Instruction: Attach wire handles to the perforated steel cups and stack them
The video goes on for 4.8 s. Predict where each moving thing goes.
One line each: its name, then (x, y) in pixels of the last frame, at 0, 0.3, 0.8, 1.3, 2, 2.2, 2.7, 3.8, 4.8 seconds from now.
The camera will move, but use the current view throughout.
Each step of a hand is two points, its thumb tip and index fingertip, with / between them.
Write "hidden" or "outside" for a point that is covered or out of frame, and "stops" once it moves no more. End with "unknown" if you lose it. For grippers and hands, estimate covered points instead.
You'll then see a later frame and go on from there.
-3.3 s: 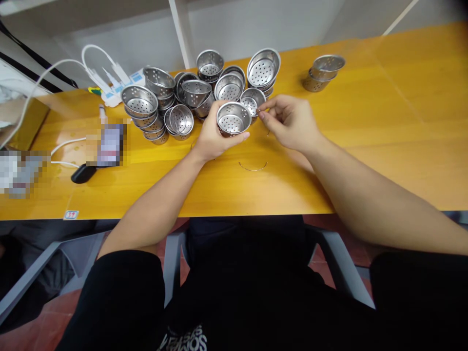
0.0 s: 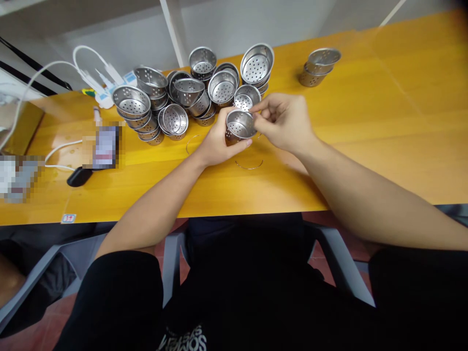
perforated steel cup: (240, 126) (239, 126) (234, 126) (235, 126) (233, 121) (235, 123) (235, 117) (220, 84) (228, 99)
short stack of perforated steel cups: (247, 98) (247, 98) (247, 98) (247, 98) (247, 98) (247, 98) (247, 98) (247, 98) (244, 110)
thin curved wire handle: (251, 114) (250, 116) (243, 126) (240, 128) (237, 122) (235, 125) (240, 117) hidden hidden
left hand: (247, 146)/(241, 110) (252, 150)/(242, 112) (245, 144)/(241, 117) (248, 143)/(241, 117) (244, 137)/(234, 109) (243, 142)/(237, 108) (248, 131)/(236, 106) (238, 132)/(238, 119) (235, 131)/(235, 120)
right hand: (238, 122)/(250, 117) (237, 122)/(246, 116) (243, 137)/(250, 128) (240, 139)/(250, 129) (239, 130)/(240, 128) (237, 142)/(235, 134) (236, 139)/(247, 122) (221, 107)/(223, 93) (231, 126)/(226, 109)

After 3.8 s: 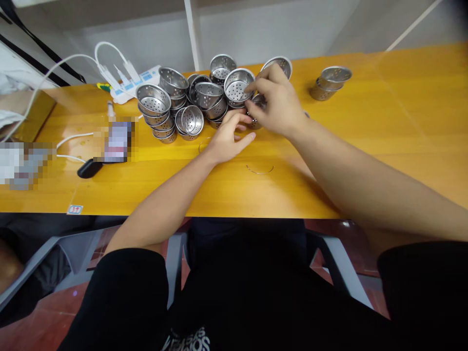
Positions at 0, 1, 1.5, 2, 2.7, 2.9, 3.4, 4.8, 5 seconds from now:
perforated steel cup: (239, 89) (248, 104) stops
perforated steel cup: (306, 115) (306, 115) (292, 118) (312, 97) (254, 124) (244, 116) (241, 111) (232, 100) (232, 101)
short stack of perforated steel cups: (255, 113) (263, 116) (271, 110) stops
thin curved wire handle: (260, 173) (260, 173) (260, 173) (260, 173) (260, 173) (260, 173) hidden (206, 171) (205, 173)
left hand: (250, 136)/(251, 124) (247, 135)/(248, 125) (245, 135)/(247, 130) (247, 136)/(249, 132) (260, 140)/(252, 112) (250, 129)/(242, 104) (251, 121)/(238, 100) (236, 108)/(230, 99) (235, 109)/(226, 97)
right hand: (237, 111)/(241, 98) (245, 129)/(241, 114) (275, 105)/(266, 103) (298, 117)/(307, 87) (245, 140)/(250, 109) (262, 167)/(269, 161) (242, 158)/(240, 157) (208, 182)/(195, 161) (209, 182)/(197, 160)

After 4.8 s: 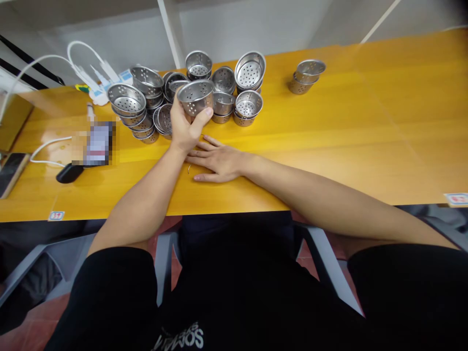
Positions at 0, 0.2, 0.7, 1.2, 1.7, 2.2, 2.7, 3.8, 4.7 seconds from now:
perforated steel cup: (196, 99) (198, 101) (198, 100) (208, 106) (213, 108) (216, 110) (219, 113) (220, 114) (219, 118)
short stack of perforated steel cups: (248, 107) (248, 107) (248, 107) (248, 107) (258, 103) (255, 98) stops
thin curved wire handle: (190, 171) (190, 172) hidden hidden hidden (280, 139) (279, 137) (269, 118) (245, 104)
left hand: (211, 107)/(208, 98) (210, 108)/(204, 96) (208, 119)/(201, 95) (215, 127)/(208, 99) (219, 130)/(212, 100) (225, 131)/(217, 105) (226, 133)/(219, 108) (228, 129)/(217, 97) (230, 131)/(223, 103)
right hand: (192, 181)/(179, 161) (193, 181)/(181, 160) (187, 173)/(179, 159) (246, 147)/(232, 140) (259, 134)/(253, 130) (277, 138)/(275, 124) (293, 138)/(291, 142) (272, 135)/(271, 123) (239, 102)/(243, 106)

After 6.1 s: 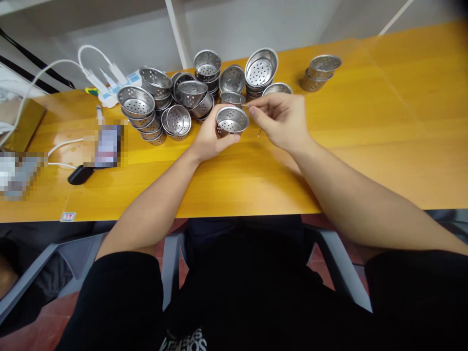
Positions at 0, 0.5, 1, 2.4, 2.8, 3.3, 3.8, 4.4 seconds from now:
perforated steel cup: (232, 121) (238, 128) (240, 129) (233, 125) (229, 120) (230, 118) (238, 92) (233, 86)
thin curved wire handle: (249, 108) (246, 116) (245, 121) (238, 126) (234, 124) (238, 120) (249, 99) hidden
left hand: (238, 136)/(234, 108) (243, 146)/(237, 116) (251, 155)/(240, 116) (248, 140)/(236, 115) (244, 135)/(230, 109) (243, 133)/(230, 103) (239, 130)/(236, 120) (241, 141)/(242, 135)
right hand: (240, 111)/(245, 111) (234, 121)/(242, 123) (234, 119)/(240, 116) (240, 136)/(242, 116) (235, 137)/(233, 131) (234, 137)/(237, 123) (247, 107)/(247, 102) (233, 96)/(239, 94)

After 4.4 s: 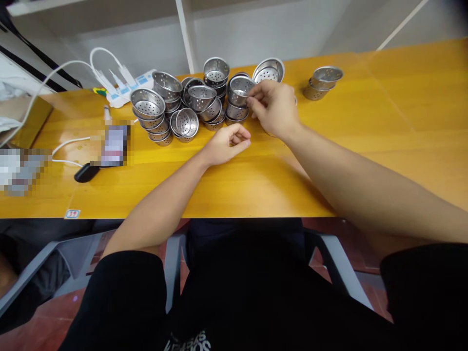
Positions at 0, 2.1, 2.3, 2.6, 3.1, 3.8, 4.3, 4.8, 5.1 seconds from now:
perforated steel cup: (326, 77) hidden (363, 27) (255, 123) (244, 129) stops
thin curved wire handle: hidden (270, 135) (270, 135) (269, 136) (267, 138) (268, 149) stops
left hand: (246, 144)/(247, 139) (246, 147)/(246, 142) (246, 147)/(247, 138) (253, 152)/(248, 115) (249, 146)/(245, 117) stops

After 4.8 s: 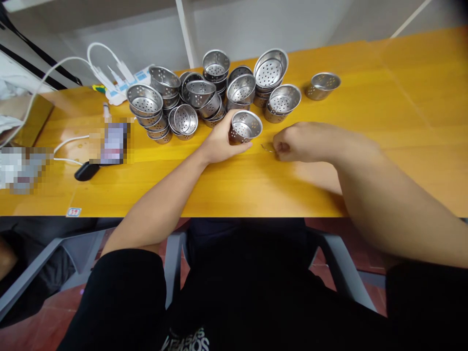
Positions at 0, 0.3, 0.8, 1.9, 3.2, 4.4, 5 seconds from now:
thin curved wire handle: (268, 149) (269, 149) (270, 148) (283, 150) (269, 103) (264, 109) (260, 120)
left hand: (252, 146)/(247, 115) (252, 145)/(247, 115) (252, 146)/(247, 115) (249, 148)/(248, 118) (246, 135)/(241, 103) (244, 141)/(248, 114) (246, 150)/(250, 120)
right hand: (283, 153)/(286, 156) (283, 154)/(285, 157) (282, 155)/(287, 155) (292, 149)/(294, 150) (254, 97)/(260, 102) (250, 108)/(253, 105) (247, 123)/(255, 125)

